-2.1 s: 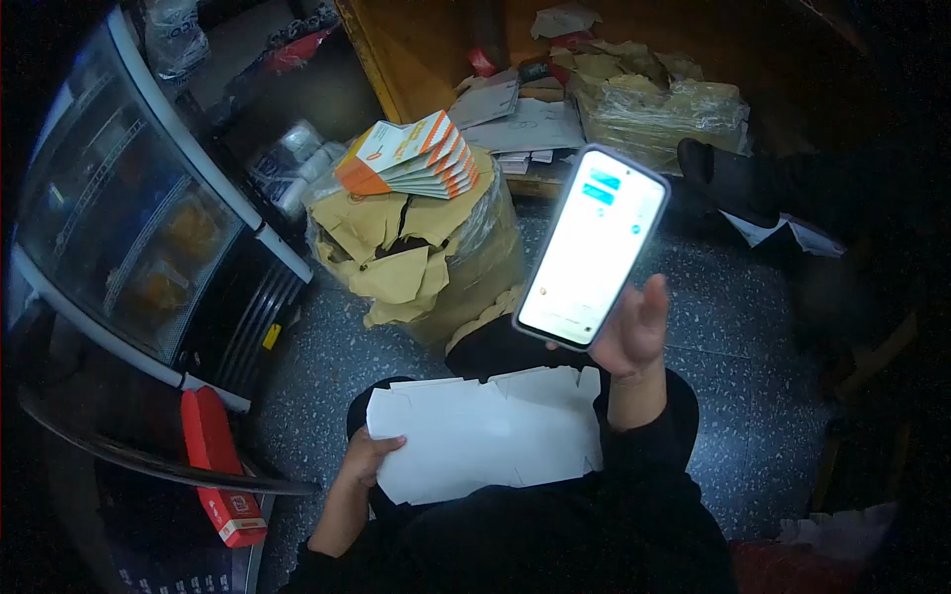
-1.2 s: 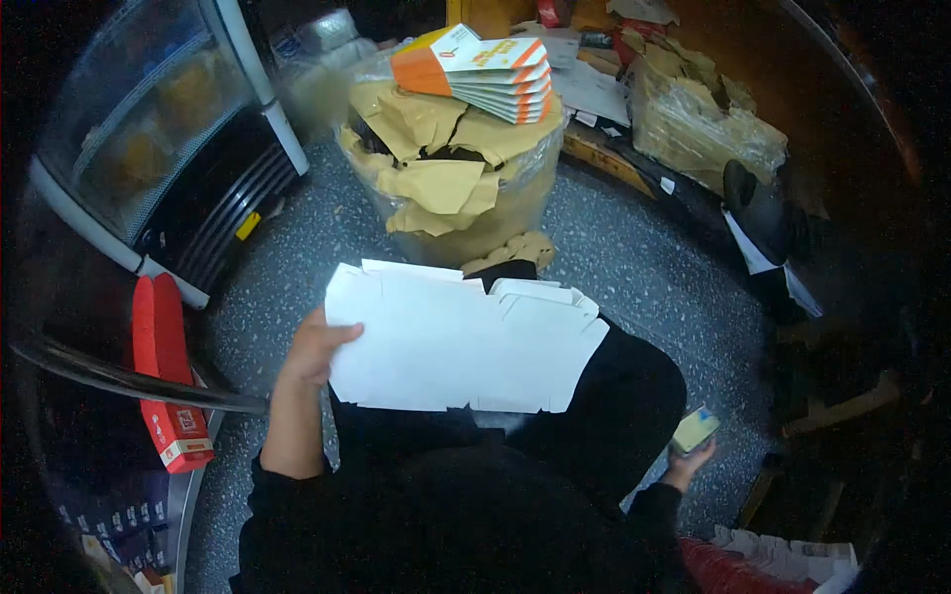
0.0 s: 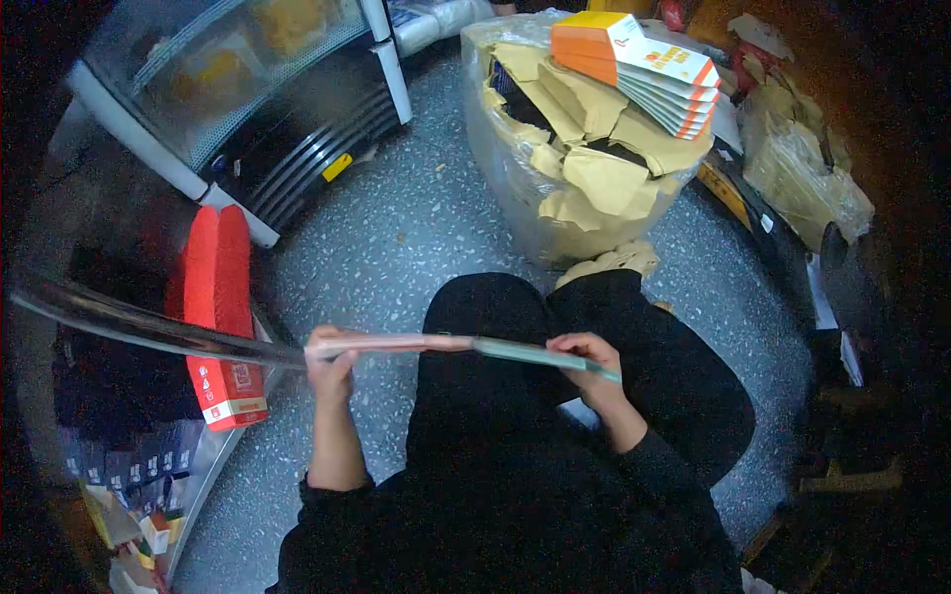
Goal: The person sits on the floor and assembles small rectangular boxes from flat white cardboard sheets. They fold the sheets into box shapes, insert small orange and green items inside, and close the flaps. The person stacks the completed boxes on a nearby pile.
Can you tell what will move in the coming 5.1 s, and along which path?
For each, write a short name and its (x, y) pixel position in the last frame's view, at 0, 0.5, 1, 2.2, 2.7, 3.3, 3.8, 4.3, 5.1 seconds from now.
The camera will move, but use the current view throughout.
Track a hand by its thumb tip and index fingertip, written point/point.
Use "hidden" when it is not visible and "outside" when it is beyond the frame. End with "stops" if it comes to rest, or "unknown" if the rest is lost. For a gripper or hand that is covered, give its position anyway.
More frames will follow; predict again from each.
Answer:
stack of flat white box blanks: (464, 346) (484, 343) (481, 397) (486, 419) (476, 412) (480, 409) (501, 412) (499, 413) (490, 401)
left hand: (355, 354)/(338, 332) (392, 315)/(392, 302) (436, 403)/(450, 369) (483, 435)/(460, 414) (462, 399)/(432, 354) (467, 436)/(428, 408) (493, 422)/(466, 387) (493, 426)/(460, 389) (454, 388)/(418, 351)
right hand: (556, 366)/(559, 344) (569, 349)/(563, 333) (564, 374)/(576, 326) (521, 414)/(507, 389) (503, 424)/(501, 375) (504, 421)/(496, 367) (465, 402)/(492, 372) (485, 414)/(474, 347) (534, 380)/(564, 358)

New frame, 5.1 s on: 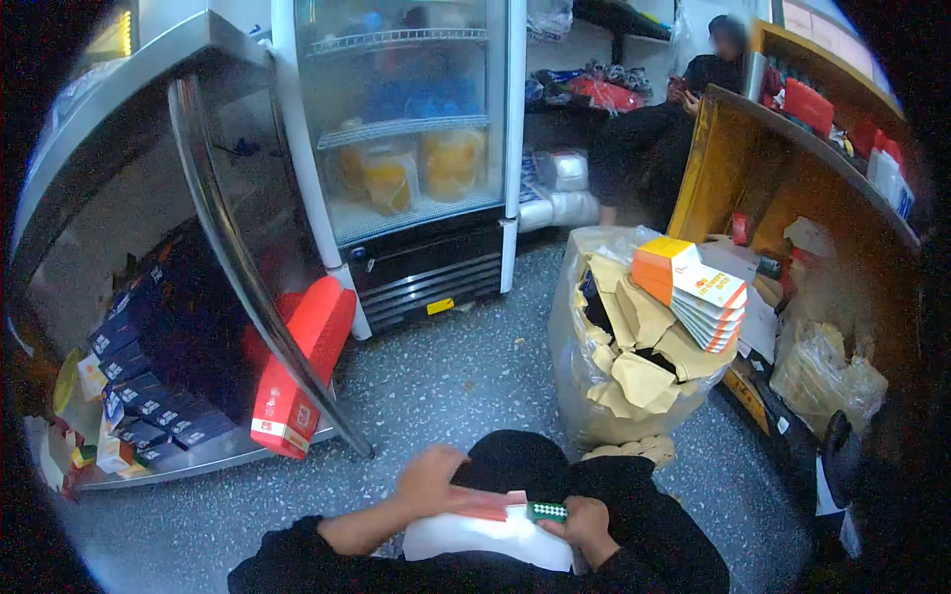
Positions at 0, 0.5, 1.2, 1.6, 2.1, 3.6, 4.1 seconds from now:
stack of flat white box blanks: (498, 527) (503, 476) (528, 461) (529, 463) (540, 481) (536, 501) (531, 504)
left hand: (476, 503)/(457, 468) (455, 476)/(453, 455) (470, 468)/(454, 435) (451, 489)/(458, 478) (452, 509)/(456, 498) (467, 485)/(451, 479) (469, 479)/(451, 470)
right hand: (539, 524)/(570, 515) (539, 475)/(570, 453) (538, 497)/(534, 488) (542, 497)/(536, 487) (521, 517)/(521, 514) (492, 510)/(507, 500) (505, 552)/(517, 520)

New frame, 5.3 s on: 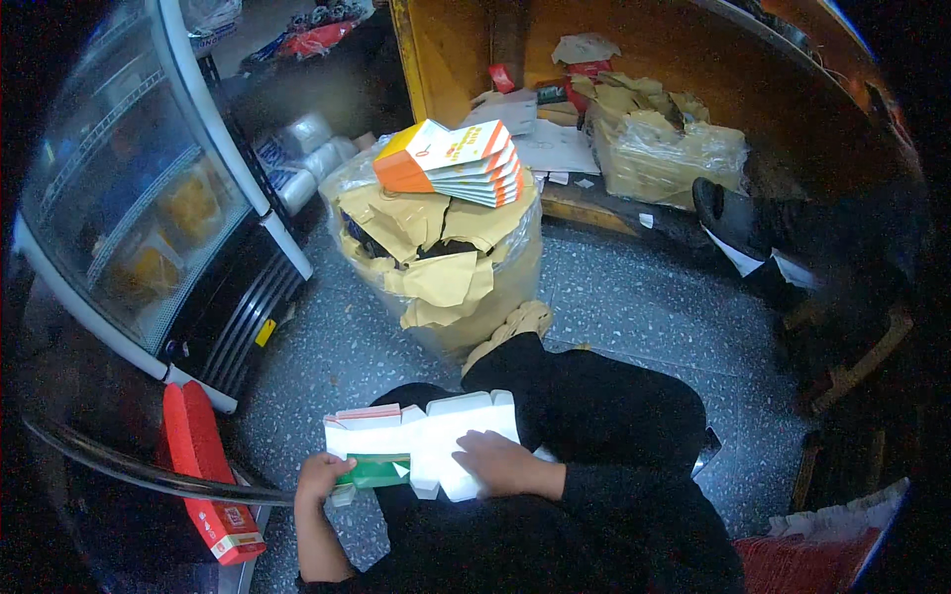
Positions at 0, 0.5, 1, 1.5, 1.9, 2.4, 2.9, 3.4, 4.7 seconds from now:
stack of flat white box blanks: (422, 444) (409, 442) (412, 443) (411, 442) (404, 439) (311, 396) (344, 401) stops
left hand: (354, 464)/(344, 472) (344, 466)/(336, 473) (346, 458)/(334, 459) (339, 467)/(338, 455) (370, 470)/(351, 450) (311, 459)/(309, 452) (369, 439)/(358, 426) (378, 443)/(378, 438) (366, 432)/(362, 440)
right hand: (476, 484)/(455, 453) (471, 473)/(474, 463) (469, 460)/(467, 448) (482, 421)/(497, 378) (487, 414)/(500, 388) (530, 374)/(529, 345) (594, 393)/(593, 375) (586, 385)/(586, 371) (578, 389)/(579, 374)

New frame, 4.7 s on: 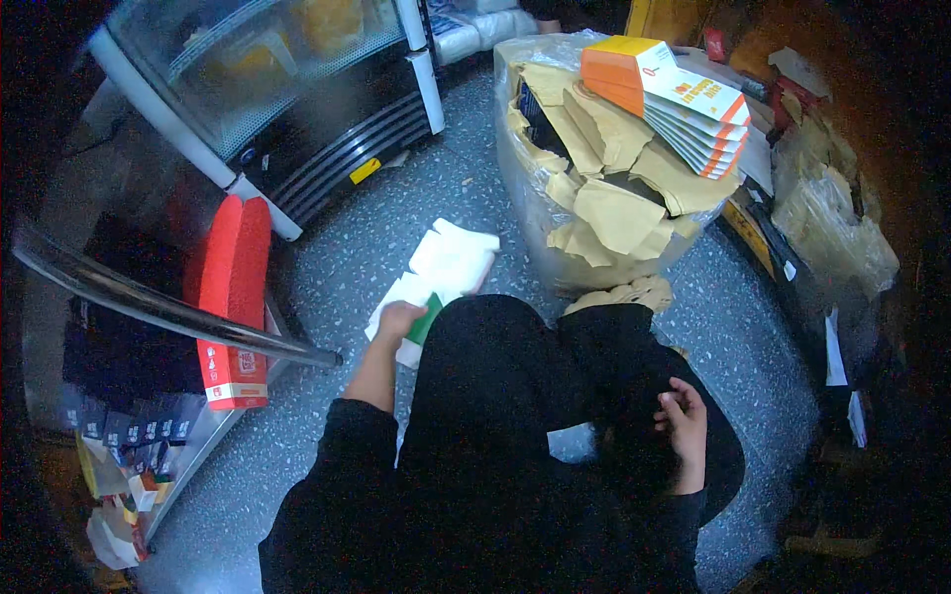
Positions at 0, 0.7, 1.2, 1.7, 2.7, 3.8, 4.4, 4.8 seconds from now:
stack of flat white box blanks: (434, 290) (434, 279) (572, 375) stops
printed orange, green and white cardboard box: hidden hidden (426, 281) (426, 235) (616, 346) (624, 298) (647, 269) (657, 311)
left hand: (428, 317)/(419, 322) (434, 325)/(432, 320) (428, 319)/(427, 318) (490, 298)/(471, 255) (616, 349)/(615, 320) (649, 350)/(638, 311) (618, 370)/(609, 358) (609, 353)/(599, 344)
right hand: (664, 398)/(671, 382) (664, 398)/(670, 382) (659, 397)/(668, 380) (565, 403)/(596, 335) (710, 407)/(717, 397) (656, 350)/(655, 347) (651, 335)/(643, 319) (666, 350)/(666, 335)

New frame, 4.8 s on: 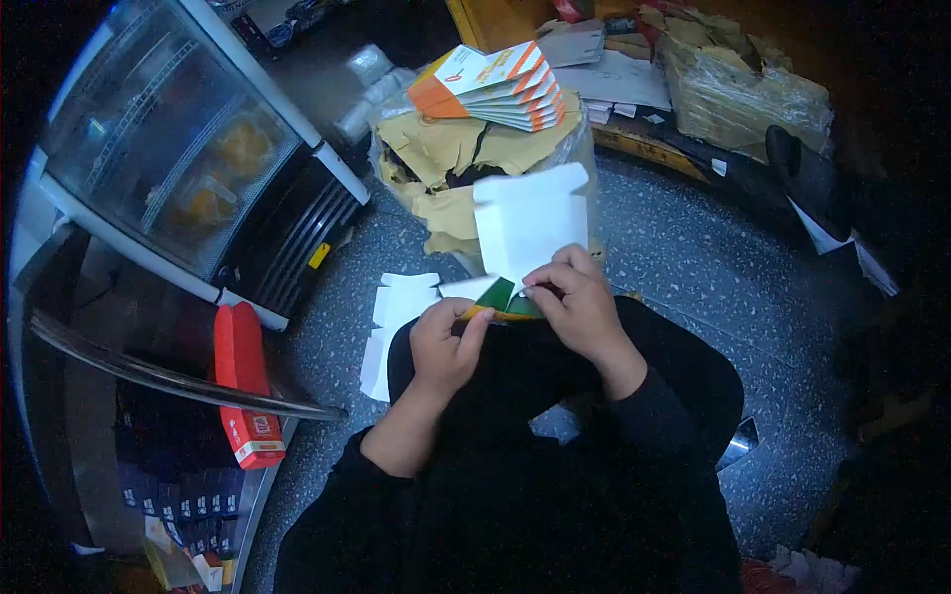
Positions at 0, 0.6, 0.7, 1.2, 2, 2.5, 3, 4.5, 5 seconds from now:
printed orange, green and white cardboard box: (513, 260) (514, 305) (512, 308) (516, 344) (494, 309) (472, 325) (495, 316) (482, 318) (477, 317)
left hand: (483, 311)/(474, 308) (480, 328)/(493, 314) (482, 332)/(496, 317) (499, 361)/(511, 347) (471, 302)/(464, 298) (493, 332)/(481, 323) (504, 323)/(498, 307) (548, 349)/(526, 300) (536, 330)/(532, 327)
right hand: (542, 289)/(535, 276) (527, 327)/(521, 319) (527, 329)/(521, 323) (520, 356)/(516, 337) (506, 351)/(515, 327) (530, 326)/(534, 309) (531, 329)/(538, 317) (546, 292)/(560, 290) (545, 283)/(548, 291)

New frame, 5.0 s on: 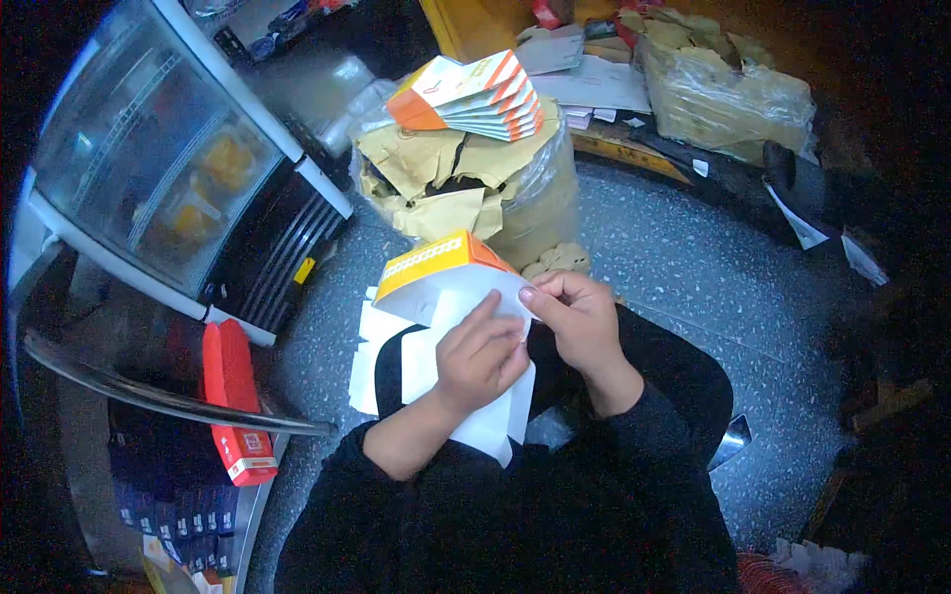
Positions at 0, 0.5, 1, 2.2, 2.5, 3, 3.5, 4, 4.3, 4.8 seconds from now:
printed orange, green and white cardboard box: (461, 330) (452, 328) (447, 334) (456, 295) (477, 293) (440, 306) (483, 338) (486, 367) stops
left hand: (520, 341)/(515, 338) (487, 335)/(484, 326) (488, 331)/(477, 310) (431, 323)/(466, 325) (511, 367)/(500, 325) (469, 326)/(463, 296) (387, 361)/(427, 288) (459, 321)/(466, 325) (461, 329)/(467, 333) (451, 363)/(457, 365)
right hand: (527, 295)/(530, 302) (501, 324)/(509, 323) (496, 323)/(501, 321) (513, 296)/(513, 274) (521, 273)/(522, 261) (483, 345)/(499, 278) (533, 279)/(525, 255) (510, 328)/(510, 320) (503, 337)/(500, 327) (470, 379)/(466, 369)

